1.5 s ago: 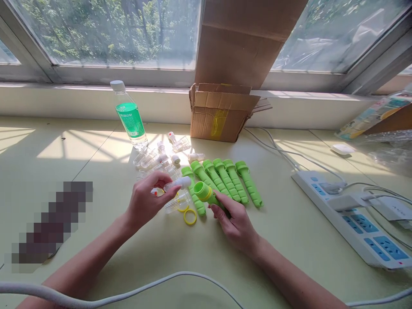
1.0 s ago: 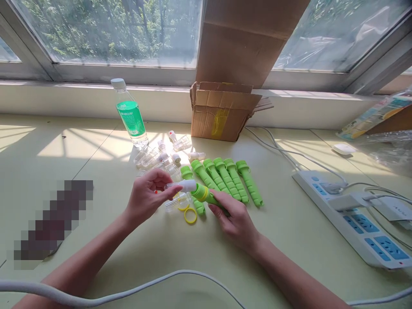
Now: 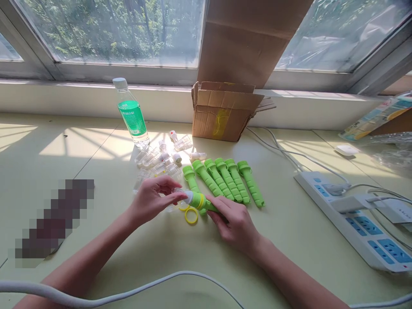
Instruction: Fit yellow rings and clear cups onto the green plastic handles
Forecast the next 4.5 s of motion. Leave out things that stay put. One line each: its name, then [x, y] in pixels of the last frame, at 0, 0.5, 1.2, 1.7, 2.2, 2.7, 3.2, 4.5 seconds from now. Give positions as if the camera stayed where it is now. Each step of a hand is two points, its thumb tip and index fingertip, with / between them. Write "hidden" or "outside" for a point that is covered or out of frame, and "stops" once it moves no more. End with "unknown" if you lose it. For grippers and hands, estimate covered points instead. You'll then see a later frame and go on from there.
green plastic handle with yellow collar: [213, 207] [215, 206] [219, 202] [222, 199] [223, 199] [221, 200] [218, 204] [215, 207]
small white light insert: [185, 196] [186, 193] [193, 183] [199, 177] [199, 177] [195, 180] [189, 187] [183, 191]
clear plastic cup: [179, 203] [179, 203] [179, 203] [178, 200] [167, 178] [165, 174] [171, 181] [179, 190]
left hand: [187, 197]/[182, 190] [184, 196]/[187, 188] [166, 179]/[167, 173] [183, 204]/[177, 193] [173, 184]/[172, 176] [165, 169]/[164, 168] [172, 179]/[169, 171] [183, 194]/[179, 185]
right hand: [212, 212]/[204, 198] [211, 211]/[204, 197] [215, 206]/[209, 193] [218, 203]/[211, 193] [218, 203]/[212, 192] [216, 205]/[211, 193] [213, 209]/[207, 195] [213, 210]/[207, 200]

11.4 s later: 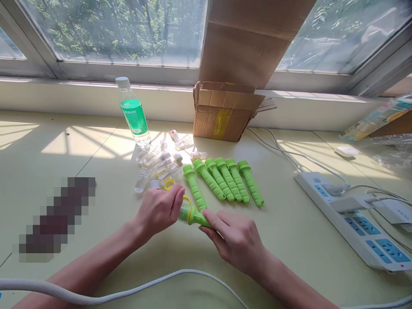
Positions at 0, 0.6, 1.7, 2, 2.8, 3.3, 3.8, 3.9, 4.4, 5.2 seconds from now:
green plastic handle with yellow collar: [207, 222] [212, 216] [208, 241] [205, 228] [274, 180] [275, 182] [268, 184] stops
clear plastic cup: [173, 209] [175, 210] hidden hidden [258, 157] [264, 158] [251, 157] stops
green plastic handle: [251, 184] [251, 184] [251, 184] [251, 184] [251, 184] [251, 184] [249, 182] [249, 182] [249, 174] [209, 201]
yellow plastic ring: [192, 214] [192, 214] [192, 214] [192, 214] [192, 214] [192, 214] [193, 210] [193, 209] [189, 199] [185, 190]
left hand: [181, 192]/[181, 199] [187, 189]/[180, 206] [180, 227]/[186, 220] [181, 212]/[187, 203] [189, 207]/[184, 202] [196, 220]/[192, 216] [194, 215]/[194, 216] [194, 214]/[196, 214] [189, 204]/[195, 196] [182, 197]/[183, 187]
right hand: [205, 227]/[201, 215] [211, 218]/[201, 208] [202, 231]/[204, 252] [199, 227]/[205, 245] [270, 178]/[272, 181] [271, 180]/[273, 180] [248, 182]/[252, 176] [247, 183]/[251, 179] [251, 179]/[252, 166] [218, 209]/[209, 194]

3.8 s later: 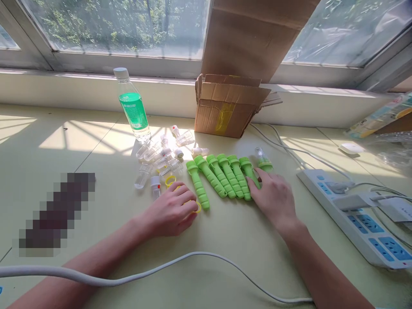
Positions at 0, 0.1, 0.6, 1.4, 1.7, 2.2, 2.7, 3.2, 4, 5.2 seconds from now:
green plastic handle: [252, 179] [252, 179] [254, 171] [212, 198] [211, 201] [211, 199] [212, 198] [210, 199] [211, 202] [209, 209]
yellow plastic ring: [195, 207] [195, 206] [190, 196] [187, 187] [190, 187] [188, 189] [191, 190] [189, 189] [189, 189] [185, 191]
left hand: [196, 212]/[196, 213] [196, 211]/[197, 211] [191, 200]/[197, 192] [184, 194]/[185, 183] [184, 195]/[187, 185] [193, 199]/[189, 188] [194, 199]/[188, 197] [192, 200]/[187, 196] [189, 199]/[186, 197] [190, 203]/[185, 196]
right hand: [250, 179]/[254, 173] [249, 179]/[254, 176] [255, 175]/[256, 163] [221, 206]/[212, 191] [220, 207]/[210, 193] [222, 206]/[210, 192] [224, 205]/[209, 196] [220, 206]/[209, 193] [218, 209]/[207, 193] [212, 208]/[204, 200]

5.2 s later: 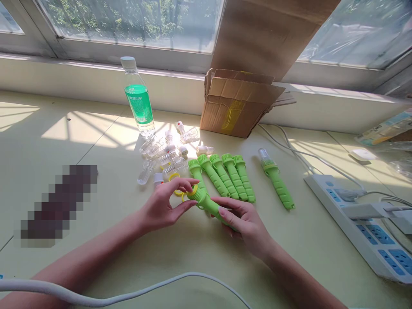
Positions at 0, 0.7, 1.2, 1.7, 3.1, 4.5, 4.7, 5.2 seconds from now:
green plastic handle: [217, 211] [218, 211] [220, 213] [219, 214] [219, 218] stops
yellow plastic ring: [194, 191] [196, 192] [199, 193] [201, 194] [200, 195] [201, 198] stops
left hand: [194, 203]/[190, 195] [195, 205]/[192, 198] [195, 203]/[195, 201] [198, 212]/[196, 201] [198, 209]/[196, 202] [202, 213]/[198, 207] stops
right hand: [218, 209]/[208, 200] [215, 215]/[208, 201] [219, 212]/[206, 203] [213, 221]/[211, 206] [213, 216]/[212, 213] [210, 223]/[212, 213] [211, 218]/[212, 215] [214, 213]/[212, 226]

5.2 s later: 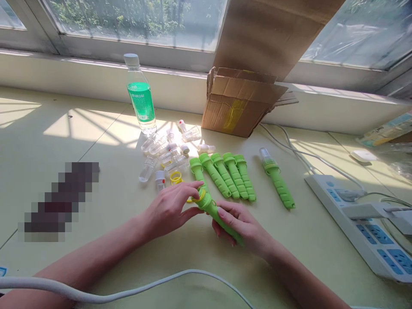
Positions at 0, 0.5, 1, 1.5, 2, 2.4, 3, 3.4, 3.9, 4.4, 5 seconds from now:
yellow plastic ring: [202, 197] [202, 200] [204, 202] [205, 200] [204, 199] [206, 197] [207, 200] [208, 200] [205, 201] [203, 204] [209, 202]
left hand: [204, 210]/[199, 203] [204, 213]/[200, 205] [203, 212]/[200, 209] [203, 212]/[200, 208] [204, 212]/[202, 208] [203, 210]/[200, 205] [200, 208]/[202, 205] [202, 210]/[203, 208] [206, 213]/[202, 207] [207, 220]/[202, 207] [200, 209]/[202, 207]
right hand: [216, 211]/[213, 223] [213, 218]/[212, 226] [216, 216]/[215, 227] [214, 217]/[213, 209] [216, 211]/[211, 226] [213, 216]/[211, 218] [213, 220]/[210, 213] [214, 216]/[208, 215] [215, 213]/[211, 226] [215, 216]/[211, 227] [215, 217]/[210, 218]

